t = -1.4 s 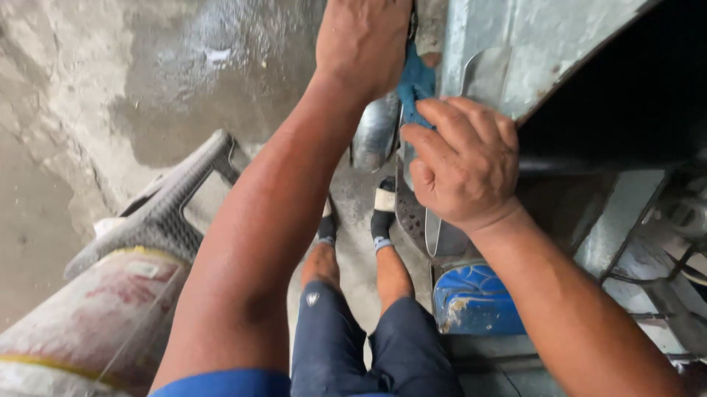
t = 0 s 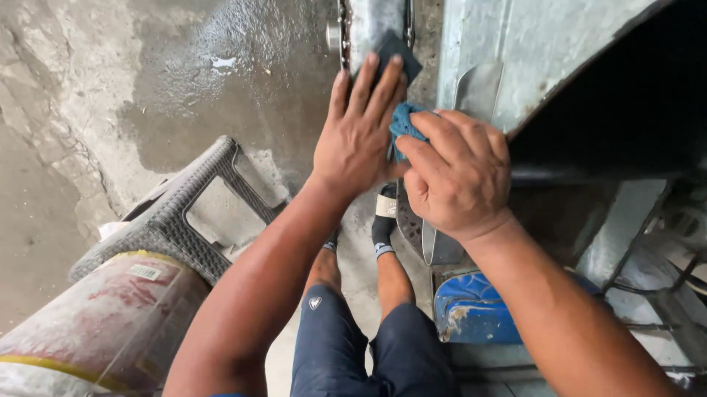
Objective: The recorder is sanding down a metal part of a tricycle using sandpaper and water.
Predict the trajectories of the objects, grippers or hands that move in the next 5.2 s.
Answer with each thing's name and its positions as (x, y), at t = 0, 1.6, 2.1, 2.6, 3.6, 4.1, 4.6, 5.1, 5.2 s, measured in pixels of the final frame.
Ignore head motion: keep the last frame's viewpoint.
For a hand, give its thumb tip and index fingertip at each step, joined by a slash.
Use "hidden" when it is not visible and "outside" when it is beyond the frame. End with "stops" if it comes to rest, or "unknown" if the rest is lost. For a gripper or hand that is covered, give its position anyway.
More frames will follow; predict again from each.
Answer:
dark gray sandpaper sheet: (395, 60) hidden hidden (387, 12) (372, 12) outside outside outside outside
blue cloth rag: (405, 125) (411, 95) (407, 98) (399, 125) (402, 118) (410, 99) (404, 95) (401, 114) (402, 113)
left hand: (401, 135)/(399, 59) (440, 62)/(403, 22) (443, 25)/outside (426, 76)/outside (424, 92)/(366, 14) (432, 47)/outside (435, 40)/outside (432, 75)/outside (429, 79)/outside

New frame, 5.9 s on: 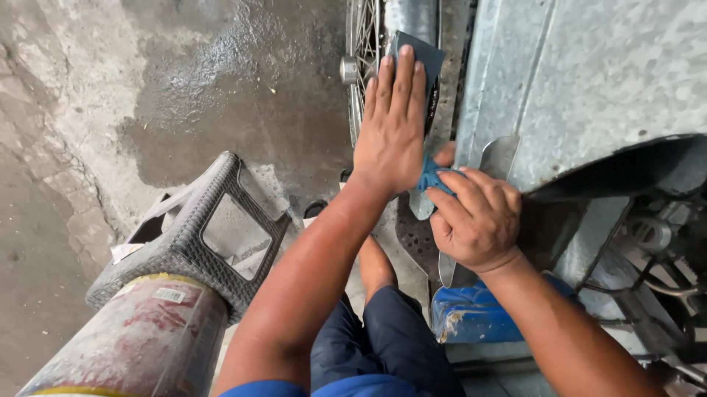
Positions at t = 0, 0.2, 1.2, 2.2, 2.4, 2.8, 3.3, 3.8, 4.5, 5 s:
dark gray sandpaper sheet: (419, 61) (419, 60) (422, 55) (389, 130) (403, 136) (410, 69) (422, 31) (414, 57) (402, 70) (400, 31)
blue cloth rag: (435, 176) (443, 145) (435, 171) (410, 17) (420, 67) (442, 169) (449, 145) (448, 161) (443, 166) (451, 157)
left hand: (453, 132)/(414, 50) (470, 86)/outside (465, 136)/(418, 53) (428, 183)/(403, 137) (426, 187)/(400, 137) (440, 122)/(398, 62) (448, 97)/(408, 21) (447, 120)/(403, 43) (442, 134)/(396, 62) (450, 106)/(407, 22)
right hand: (444, 203)/(432, 190) (444, 204)/(432, 190) (445, 204)/(433, 190) (388, 61)/outside (377, 31)/(387, 21) (452, 201)/(438, 186) (450, 193)/(437, 181) stops

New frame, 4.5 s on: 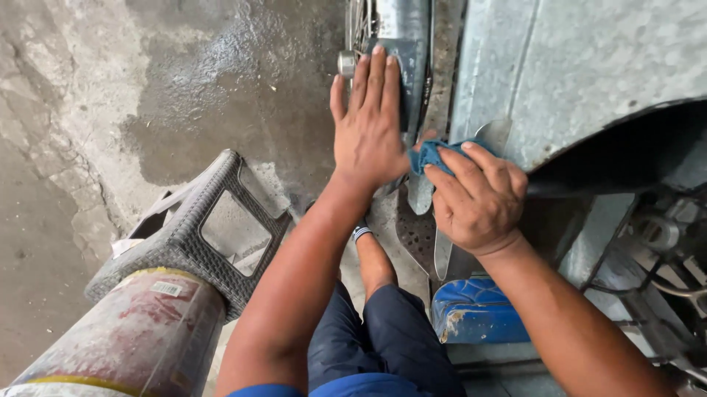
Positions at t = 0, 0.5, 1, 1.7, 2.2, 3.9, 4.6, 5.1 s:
dark gray sandpaper sheet: (392, 61) (389, 21) (404, 27) (426, 36) hidden hidden (363, 138) (314, 196)
blue cloth rag: (434, 157) (443, 147) (445, 127) (448, 144) (444, 137) (438, 131) (391, 77) (381, 158)
left hand: (434, 125)/(386, 53) (441, 96)/(396, 12) (448, 82)/(408, 0) (441, 97)/(417, 22) unknown
right hand: (444, 182)/(432, 170) (442, 183)/(431, 171) (443, 181)/(431, 168) (445, 182)/(433, 170) (444, 183)/(433, 170) (440, 180)/(427, 167) (384, 132)/(389, 98) unknown

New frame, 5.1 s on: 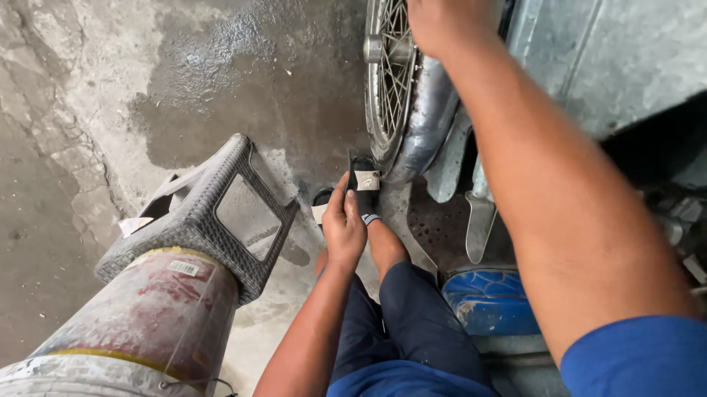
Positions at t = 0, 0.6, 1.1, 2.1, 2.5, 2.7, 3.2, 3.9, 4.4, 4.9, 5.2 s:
dark gray sandpaper sheet: (352, 174) (329, 256) (322, 355) outside outside outside outside outside outside outside outside
blue cloth rag: (436, 132) (415, 202) outside outside outside outside (147, 386) outside outside outside outside
left hand: (353, 194)/(350, 175) (320, 277)/(322, 251) (313, 367)/(322, 340) outside outside outside outside outside outside outside outside

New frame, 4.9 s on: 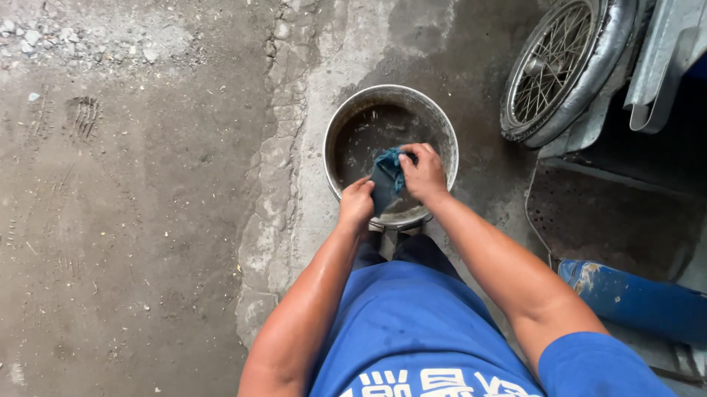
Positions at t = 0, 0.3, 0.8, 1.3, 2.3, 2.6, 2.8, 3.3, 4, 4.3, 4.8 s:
dark gray sandpaper sheet: (382, 191) (349, 167) (375, 136) (375, 175) (360, 166) (386, 137) (374, 175) (354, 169) (405, 93) (501, 110) outside
blue cloth rag: (391, 165) (397, 164) (379, 147) (412, 159) (380, 164) (381, 141) (387, 143) (394, 129) (408, 104) (511, 72) outside
left hand: (372, 179)/(377, 174) (352, 175)/(355, 167) (368, 149)/(381, 139) (367, 172)/(376, 165) (358, 167)/(361, 160) (368, 151)/(379, 146) (364, 166)/(371, 159) (353, 170)/(356, 163) (397, 123)/(405, 111) (497, 98)/(500, 91) outside
right hand: (398, 160)/(402, 151) (393, 180)/(397, 164) (395, 146)/(403, 133) (401, 154)/(413, 153) (383, 184)/(385, 179) (376, 146)/(389, 140) (386, 143)/(396, 141) (393, 190)/(389, 185) (409, 98)/(422, 98) (530, 60)/(524, 61) outside

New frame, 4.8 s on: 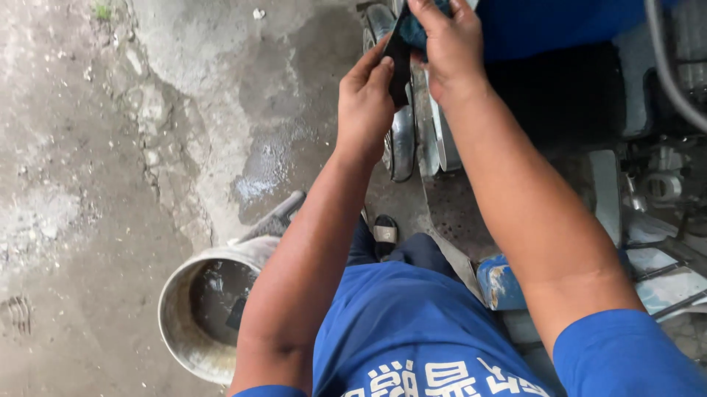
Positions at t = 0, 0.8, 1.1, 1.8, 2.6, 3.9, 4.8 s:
dark gray sandpaper sheet: (398, 57) outside outside outside outside (405, 136) (399, 146)
blue cloth rag: (421, 24) outside outside outside outside (406, 98) (406, 102)
left hand: (389, 62)/(395, 37) outside outside outside outside (402, 101)/(417, 106) (403, 100)/(420, 110)
right hand: outside outside outside outside outside (400, 124)/(407, 136) (397, 140)/(399, 152)

